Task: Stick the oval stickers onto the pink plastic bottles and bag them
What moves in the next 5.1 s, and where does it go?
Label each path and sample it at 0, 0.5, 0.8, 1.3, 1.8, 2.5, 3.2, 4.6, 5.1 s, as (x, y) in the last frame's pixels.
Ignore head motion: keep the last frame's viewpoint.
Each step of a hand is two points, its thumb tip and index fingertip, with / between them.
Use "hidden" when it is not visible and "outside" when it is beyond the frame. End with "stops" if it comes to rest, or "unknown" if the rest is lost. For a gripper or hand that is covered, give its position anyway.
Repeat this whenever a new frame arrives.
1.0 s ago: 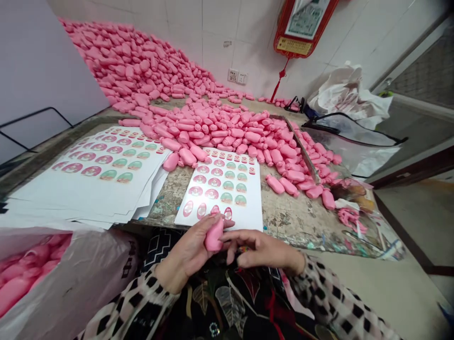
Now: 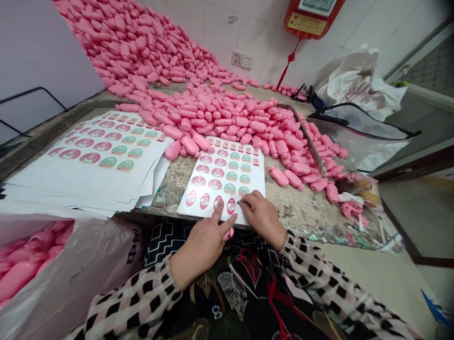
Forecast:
pink plastic bottle: (228, 233) (232, 232) (232, 231) (224, 234) (204, 217) (206, 219) (212, 226) hidden hidden
pink plastic bottle: (279, 176) (279, 176) (279, 176) (279, 176) (279, 176) (279, 176) (279, 176) (277, 179) (211, 217)
pink oval sticker: (231, 206) (231, 206) (231, 206) (233, 198) (209, 215) (207, 219) (211, 230) hidden hidden
left hand: (226, 233)/(237, 216) (228, 233)/(240, 212) (228, 233)/(239, 212) (227, 237)/(235, 217) (196, 193)/(212, 197) (196, 193)/(217, 199) (202, 198)/(220, 206) (169, 244)/(173, 223) (212, 212)/(215, 201)
right hand: (243, 203)/(241, 203) (241, 206)/(239, 208) (236, 204)/(240, 209) (239, 196)/(241, 200) (217, 214)/(223, 217) (214, 219)/(218, 220) (212, 223)/(215, 219) (273, 178)/(276, 174) (214, 218)/(214, 208)

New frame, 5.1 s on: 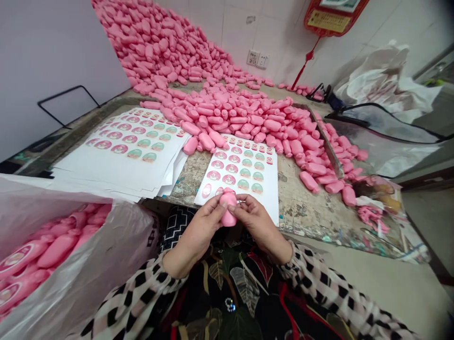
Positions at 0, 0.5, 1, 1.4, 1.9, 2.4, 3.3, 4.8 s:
pink plastic bottle: (228, 208) (206, 212) (227, 221) (227, 222) (227, 222) (227, 223) (212, 223) (214, 213)
pink oval sticker: (231, 198) (231, 198) (231, 198) (231, 198) (231, 198) (231, 198) (233, 193) (218, 212)
left hand: (230, 202)/(231, 193) (222, 208)/(217, 203) (226, 227)/(237, 211) (228, 227)/(238, 210) (228, 227)/(240, 207) (228, 226)/(240, 205) (224, 223)/(225, 203) (216, 190)/(228, 192)
right hand: (231, 208)/(230, 199) (244, 195)/(240, 194) (242, 194)/(242, 196) (241, 196)/(242, 196) (240, 199)/(240, 202) (236, 198)/(241, 202) (239, 193)/(244, 198) (225, 212)/(232, 208)

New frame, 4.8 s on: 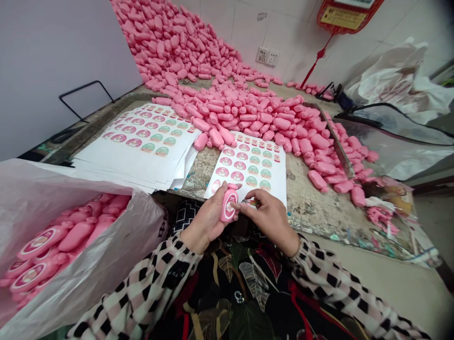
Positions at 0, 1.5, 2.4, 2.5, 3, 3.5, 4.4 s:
pink plastic bottle: (317, 180) (316, 180) (222, 220) (215, 213) (226, 215) stops
left hand: (229, 183)/(240, 186) (191, 214)/(199, 197) (234, 222)/(232, 213) (231, 217)/(224, 210) (223, 221)/(233, 201) (224, 217)/(235, 201) (226, 216)/(236, 199)
right hand: (238, 204)/(243, 202) (313, 183)/(320, 183) (246, 196)/(239, 191) (245, 191)/(239, 191) (239, 186)/(240, 187) (239, 185)/(240, 187) (237, 190)/(237, 193)

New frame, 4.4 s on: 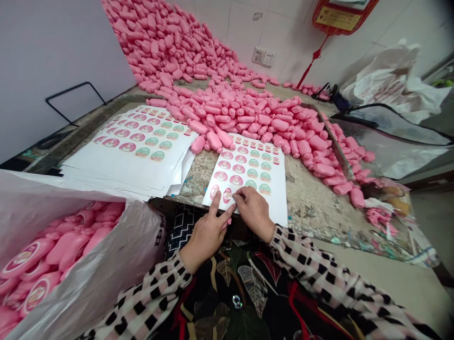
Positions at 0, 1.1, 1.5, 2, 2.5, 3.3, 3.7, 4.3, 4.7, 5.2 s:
pink plastic bottle: (228, 221) (226, 222) (202, 219) (221, 213) (221, 213) (233, 218) (197, 217) hidden hidden hidden
pink plastic bottle: hidden hidden hidden hidden hidden hidden hidden (267, 183) (206, 228) (214, 216)
pink oval sticker: (227, 195) (229, 194) (232, 189) (224, 212) (222, 213) (235, 222) (195, 220) hidden hidden hidden
left hand: (226, 223)/(236, 205) (223, 223)/(234, 205) (204, 204)/(209, 195) (218, 191)/(231, 193) (219, 191)/(231, 193) (242, 209)/(241, 198) (212, 210)/(212, 194) (191, 213)/(192, 201) (218, 220)/(218, 208) (214, 219)/(218, 203)
right hand: (236, 195)/(237, 198) (235, 192)/(239, 197) (238, 190)/(241, 195) (232, 210)/(236, 212) (229, 212)/(232, 213) (239, 202)/(238, 209) (284, 181)/(283, 179) (274, 190)/(269, 175) (232, 210)/(223, 198) (225, 186)/(226, 187)

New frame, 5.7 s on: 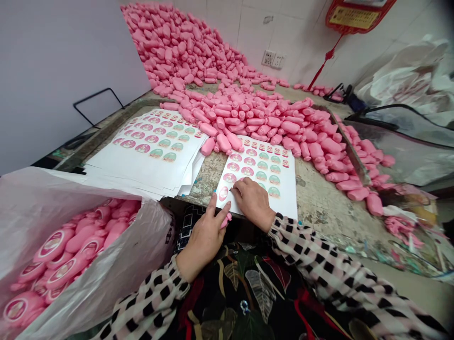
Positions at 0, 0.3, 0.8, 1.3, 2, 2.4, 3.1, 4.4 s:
pink plastic bottle: (226, 219) (226, 219) (227, 219) (228, 220) (228, 219) (228, 220) (214, 225) (230, 210)
pink oval sticker: (223, 193) (223, 193) (223, 193) (223, 194) (223, 193) (224, 192) (231, 190) (233, 211)
left hand: (225, 222)/(232, 204) (223, 222)/(232, 204) (224, 223)/(232, 202) (224, 222)/(233, 202) (224, 224)/(232, 204) (224, 222)/(232, 203) (218, 224)/(218, 202) (226, 188)/(243, 195)
right hand: (234, 189)/(235, 190) (233, 190)/(235, 191) (233, 192)/(233, 197) (230, 191)/(233, 196) (226, 191)/(233, 192) (227, 192)/(235, 190) (237, 190)/(242, 194) (238, 211)/(242, 212)

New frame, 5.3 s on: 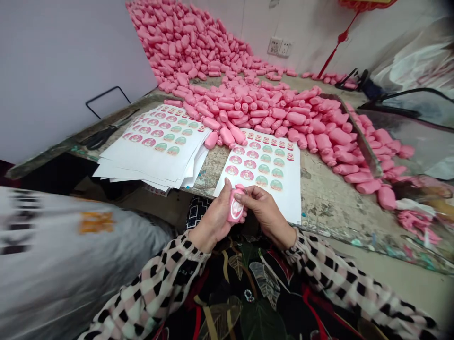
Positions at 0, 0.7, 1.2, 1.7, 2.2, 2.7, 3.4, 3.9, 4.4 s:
pink plastic bottle: (236, 205) (202, 202) (145, 233) (254, 212) (369, 275) hidden hidden hidden hidden
pink plastic bottle: (369, 186) (369, 186) (369, 186) (369, 186) (369, 186) (369, 186) (368, 180) (326, 186) (245, 196)
pink oval sticker: (236, 207) (201, 201) (145, 233) (254, 216) (364, 276) hidden hidden hidden hidden
left hand: (231, 181)/(244, 192) (210, 197)/(207, 187) (152, 232)/(148, 222) (261, 223)/(251, 194) (294, 239)/(287, 216) (291, 228)/(288, 216) (283, 219)/(282, 211) (276, 209)/(277, 201) (257, 186)/(260, 185)
right hand: (237, 194)/(242, 196) (252, 195)/(255, 200) (248, 199)/(253, 205) (259, 225)/(253, 210) (366, 270)/(366, 268) (406, 223)/(398, 216) (361, 183)/(363, 179) (331, 188)/(332, 179) (262, 208)/(258, 194)

